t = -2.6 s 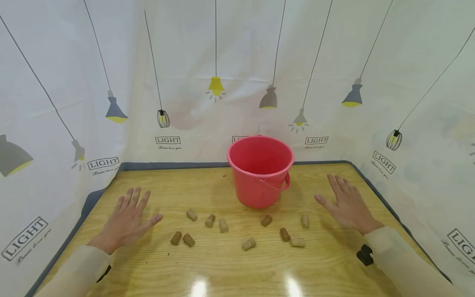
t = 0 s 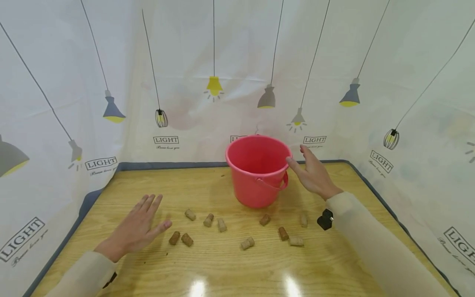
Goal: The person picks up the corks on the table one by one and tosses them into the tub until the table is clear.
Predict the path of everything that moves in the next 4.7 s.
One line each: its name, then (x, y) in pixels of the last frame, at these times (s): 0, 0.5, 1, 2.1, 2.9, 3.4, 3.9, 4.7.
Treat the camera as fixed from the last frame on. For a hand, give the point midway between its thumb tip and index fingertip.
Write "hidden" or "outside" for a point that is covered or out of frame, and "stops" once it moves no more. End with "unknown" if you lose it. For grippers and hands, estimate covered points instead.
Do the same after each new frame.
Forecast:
dark brown cork: (174, 238) (174, 238) (174, 238) (174, 238) (176, 235) (175, 235) (173, 234) (178, 220)
left hand: (170, 205) (172, 206) (173, 209) (179, 229) (177, 235) (175, 236) (175, 235) (181, 222)
right hand: (292, 151) (287, 148) stops

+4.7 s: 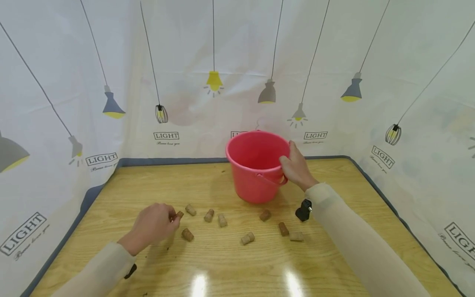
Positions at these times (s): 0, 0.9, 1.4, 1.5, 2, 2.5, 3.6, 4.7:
dark brown cork: (179, 216) (187, 200) (194, 191) (196, 189) (201, 180) (210, 171) (229, 155) (246, 152)
left hand: (182, 218) (189, 203) (195, 195) (196, 193) (200, 186) (211, 175) (228, 162) (245, 158)

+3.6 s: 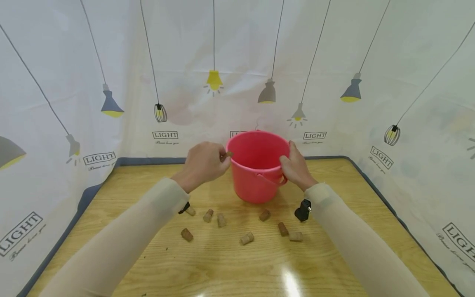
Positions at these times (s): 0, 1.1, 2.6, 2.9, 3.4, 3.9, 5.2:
dark brown cork: (229, 155) (246, 152) hidden hidden hidden hidden hidden
left hand: (228, 162) (245, 158) (235, 155) (227, 154) (216, 160) (211, 164) (199, 180)

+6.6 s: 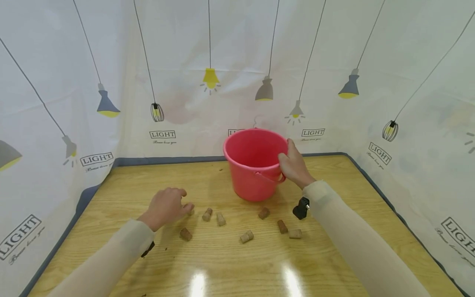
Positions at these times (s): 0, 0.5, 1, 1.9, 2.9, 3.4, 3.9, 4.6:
light tan cork: (190, 210) (190, 210) (188, 208) (187, 203) (192, 191) (197, 187) (200, 182) (205, 176)
left hand: (193, 198) (191, 207) (190, 208) (191, 205) (199, 192) (202, 188) (206, 184) (211, 179)

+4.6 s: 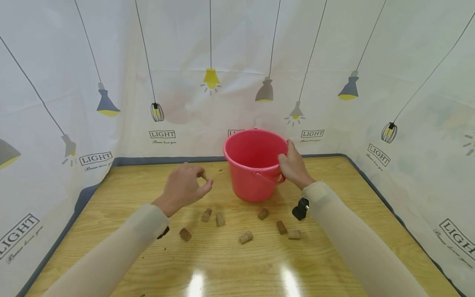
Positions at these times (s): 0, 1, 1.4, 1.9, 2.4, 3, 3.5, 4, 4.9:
light tan cork: (206, 177) (214, 167) (219, 164) (225, 159) (232, 155) (239, 153) (245, 153) (248, 155) hidden
left hand: (211, 180) (219, 170) (223, 167) (228, 162) (234, 160) (241, 157) (246, 158) (248, 158) (249, 154)

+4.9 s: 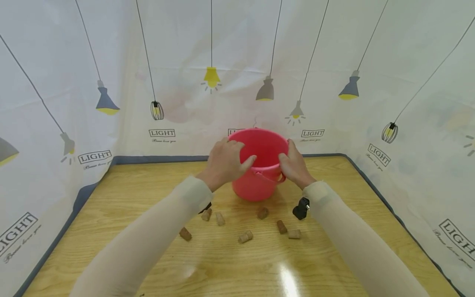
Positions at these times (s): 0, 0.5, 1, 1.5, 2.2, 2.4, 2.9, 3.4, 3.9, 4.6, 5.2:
left hand: (249, 153) (245, 154) (235, 159) (228, 163) (218, 174) (216, 178) (210, 186) (203, 198) (195, 213) (190, 229) (189, 229)

